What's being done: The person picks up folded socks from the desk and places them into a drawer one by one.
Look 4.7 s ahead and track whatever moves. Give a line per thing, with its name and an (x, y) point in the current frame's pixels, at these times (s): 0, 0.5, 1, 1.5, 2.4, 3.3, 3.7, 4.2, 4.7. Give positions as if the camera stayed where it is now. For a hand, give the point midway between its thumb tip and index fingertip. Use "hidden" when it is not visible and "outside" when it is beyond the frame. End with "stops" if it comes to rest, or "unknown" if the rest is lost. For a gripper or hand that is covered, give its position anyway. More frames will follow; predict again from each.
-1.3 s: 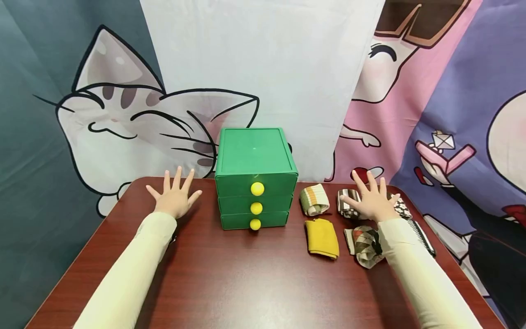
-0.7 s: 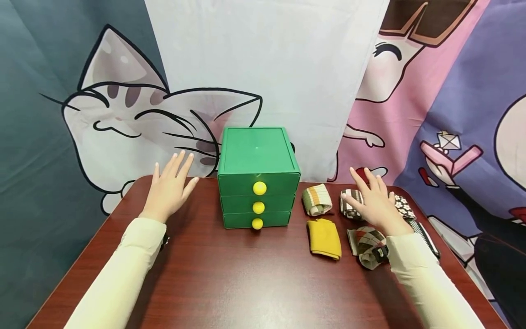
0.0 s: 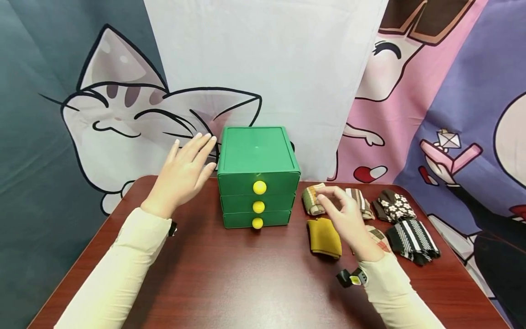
green drawer with yellow knob: (260, 184) (260, 184) (260, 184) (260, 185) (262, 202) (263, 215) stops
left hand: (212, 151) (223, 156) unknown
right hand: (317, 194) (276, 197) (257, 192) (256, 191) (259, 217) (261, 243) (265, 249) (310, 244) (330, 192)

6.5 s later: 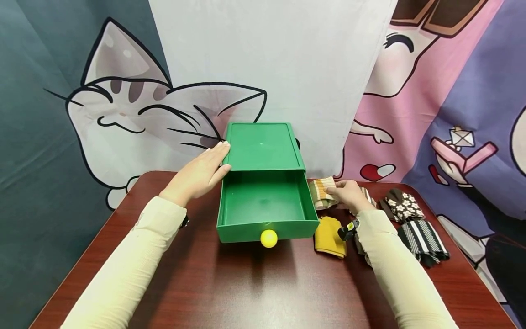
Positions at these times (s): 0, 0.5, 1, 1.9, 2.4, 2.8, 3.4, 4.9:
green, orange and cream striped socks: (324, 193) (328, 184) (336, 171) (285, 171) (254, 192) (248, 200) (244, 204) (243, 204)
right hand: (327, 188) (337, 176) (344, 163) (295, 161) (262, 182) (255, 193) (252, 203) (342, 203)

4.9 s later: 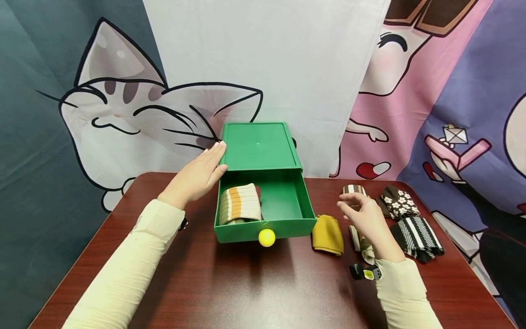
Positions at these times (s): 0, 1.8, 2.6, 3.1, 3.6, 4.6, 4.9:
mustard yellow socks: (328, 235) (328, 230) (335, 205) (336, 184) (301, 177) (274, 200) (282, 200)
right hand: (339, 201) (330, 225) (339, 196) (341, 172) (306, 165) (280, 192) (288, 184)

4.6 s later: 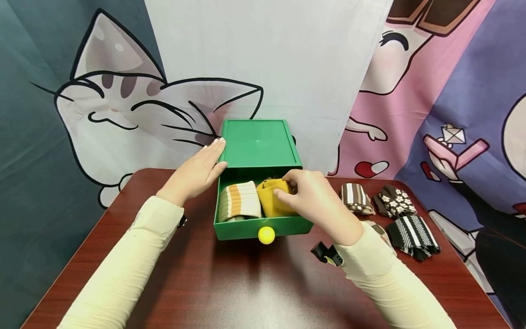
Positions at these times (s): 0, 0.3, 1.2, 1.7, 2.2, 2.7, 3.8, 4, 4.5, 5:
green drawer with yellow knob: (265, 222) (265, 222) (265, 222) (266, 221) (265, 214) (264, 195) (261, 179) stops
right hand: (281, 191) (289, 182) (292, 226) (267, 249) (262, 238) (261, 214) (258, 190) (259, 189) (267, 202) (256, 205)

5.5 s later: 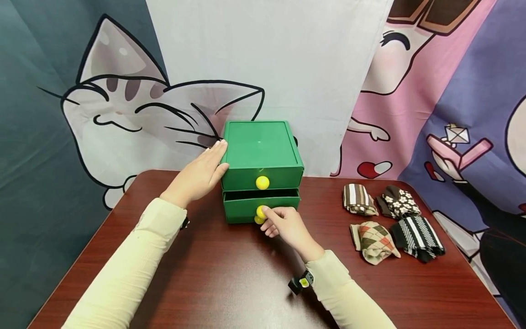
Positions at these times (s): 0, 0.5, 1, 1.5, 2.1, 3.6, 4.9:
green drawer with yellow knob: (261, 206) (263, 220) (263, 231) (263, 235) stops
right hand: (260, 216) (261, 241) (261, 264) (263, 275) (281, 271) (364, 192) (362, 197)

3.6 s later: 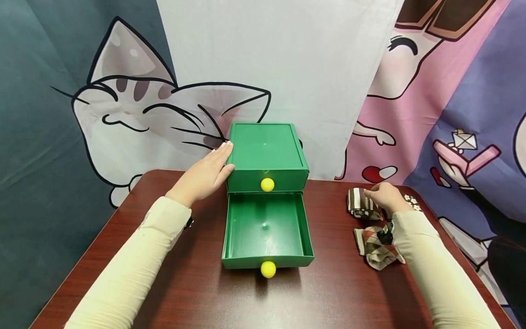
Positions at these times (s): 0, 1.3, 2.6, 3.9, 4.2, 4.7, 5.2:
brown and white striped socks: (362, 203) (359, 203) (343, 197) (261, 213) (252, 221) (247, 232) (245, 234)
right hand: (369, 196) (366, 201) (350, 191) (271, 208) (260, 214) (251, 225) (251, 225)

